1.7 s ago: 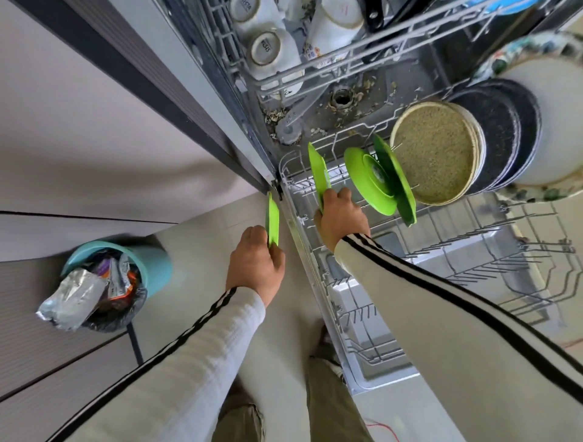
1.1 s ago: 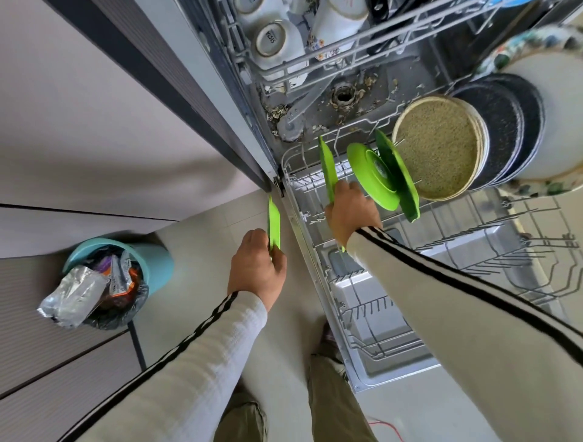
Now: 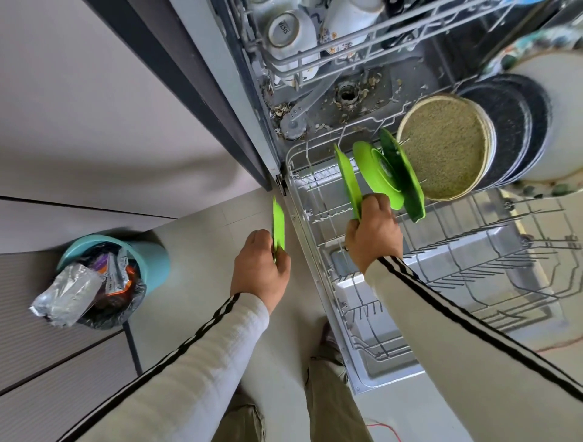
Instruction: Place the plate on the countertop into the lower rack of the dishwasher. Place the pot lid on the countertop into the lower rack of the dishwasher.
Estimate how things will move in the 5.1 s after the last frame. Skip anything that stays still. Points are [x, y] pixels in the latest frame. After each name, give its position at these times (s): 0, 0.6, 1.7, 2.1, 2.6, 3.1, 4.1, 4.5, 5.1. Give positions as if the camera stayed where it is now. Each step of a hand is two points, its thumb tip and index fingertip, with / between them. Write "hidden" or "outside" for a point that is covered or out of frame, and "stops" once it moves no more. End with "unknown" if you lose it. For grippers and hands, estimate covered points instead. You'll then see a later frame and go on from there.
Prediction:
green plastic plate: [350, 182] [342, 176] [348, 197] stops
green plastic plate: [279, 227] [279, 237] [311, 223] [321, 211] [319, 206] stops
left hand: [275, 251]/[268, 254] [276, 261]/[270, 263] [281, 192]/[277, 216] [299, 246]/[299, 224] [302, 264]/[315, 230] [295, 266]/[307, 234] unknown
right hand: [357, 222]/[363, 213] [340, 197]/[354, 181] [342, 273]/[360, 234] [334, 266]/[346, 250] [336, 249]/[341, 250] [334, 263]/[345, 250] unknown

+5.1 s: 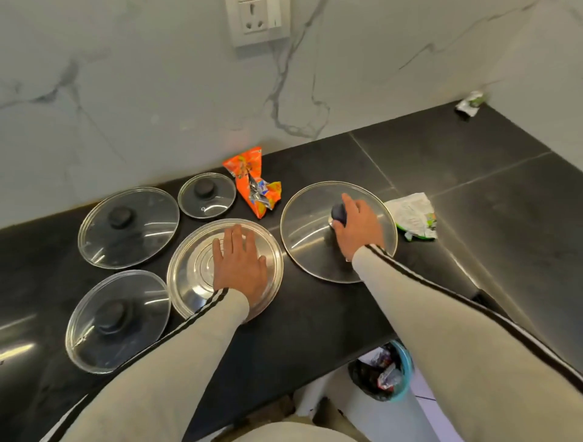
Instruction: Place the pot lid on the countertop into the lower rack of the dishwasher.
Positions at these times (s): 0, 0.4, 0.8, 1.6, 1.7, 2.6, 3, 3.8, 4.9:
stainless steel pot lid: [225, 270] [229, 272] [240, 257] outside outside outside outside outside outside
large glass pot lid: [338, 231] [342, 234] [364, 261] outside outside outside outside outside outside
left hand: [263, 252]/[248, 228] [229, 263]/[216, 253] [236, 264]/[231, 256] outside outside outside outside outside outside
right hand: [336, 221]/[346, 196] [336, 220]/[338, 205] [367, 259]/[371, 239] outside outside outside outside outside outside

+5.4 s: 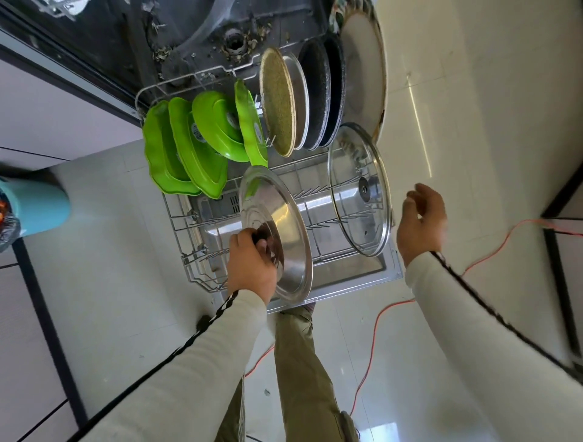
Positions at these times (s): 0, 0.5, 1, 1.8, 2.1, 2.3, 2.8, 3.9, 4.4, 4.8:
stainless steel pot lid: [276, 234] [295, 212] [350, 202] [351, 201] [349, 193] stops
left hand: [259, 241]/[256, 236] [276, 225]/[277, 217] [274, 257]/[267, 237] [255, 278]/[252, 256] [235, 295]/[231, 272] [198, 322]/[193, 293] outside unknown
right hand: [409, 204]/[414, 189] [313, 245]/[321, 259] [352, 226]/[359, 236] [353, 253]/[379, 212] [349, 252]/[363, 218] [302, 281]/[306, 241] outside unknown

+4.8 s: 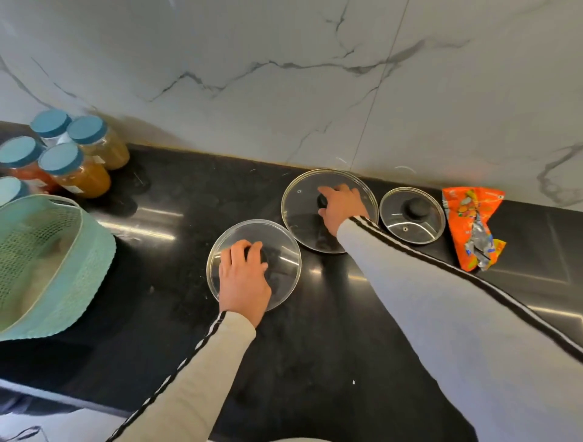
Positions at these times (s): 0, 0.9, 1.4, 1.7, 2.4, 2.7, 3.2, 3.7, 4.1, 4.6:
medium glass lid with black knob: [329, 211] outside outside outside outside outside outside outside outside outside
medium-small glass lid with black knob: [254, 265] [432, 391] outside outside outside outside outside outside outside outside
left hand: [259, 266]/[255, 248] [429, 393]/[448, 381] outside outside outside outside outside outside outside outside
right hand: [323, 206]/[322, 184] outside unknown

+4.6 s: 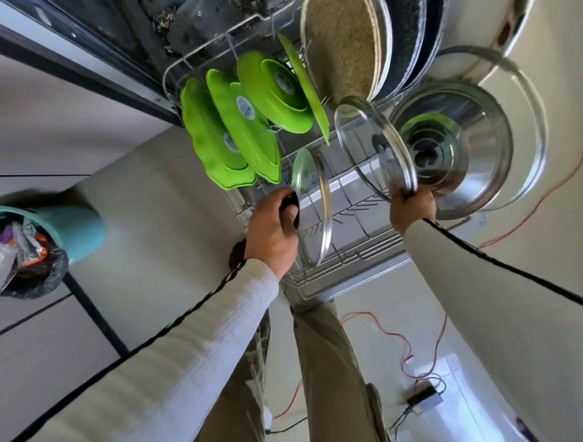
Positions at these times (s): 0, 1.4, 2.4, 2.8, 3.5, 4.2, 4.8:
medium glass lid with black knob: [375, 150] [367, 137] stops
medium-small glass lid with black knob: [312, 207] [366, 194] [352, 195] [348, 194] stops
left hand: [288, 205]/[293, 194] [312, 234]/[306, 218] [298, 246]/[293, 220] [277, 344]/[250, 272] unknown
right hand: [400, 188]/[403, 192] [388, 223]/[388, 219] [375, 226]/[378, 196] [369, 330]/[380, 251] unknown

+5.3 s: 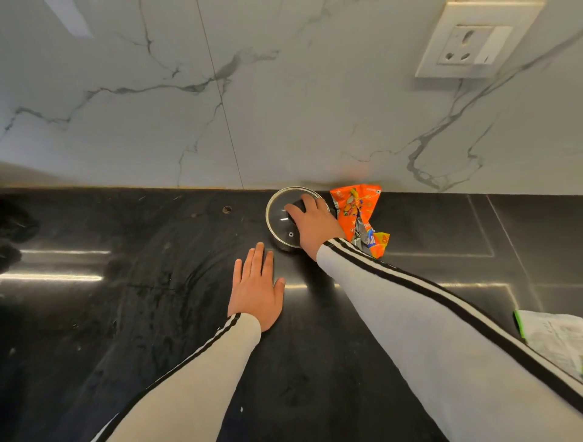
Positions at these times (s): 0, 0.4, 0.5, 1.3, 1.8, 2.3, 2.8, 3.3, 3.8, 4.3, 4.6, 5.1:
small glass lid with black knob: [297, 217] [314, 248] [329, 279] outside outside outside outside outside outside outside outside outside
left hand: [282, 275]/[269, 249] [280, 308]/[268, 275] [286, 332]/[275, 293] outside outside outside outside outside outside outside outside outside
right hand: [301, 234]/[290, 203] [313, 281]/[307, 238] [327, 316]/[321, 269] outside unknown

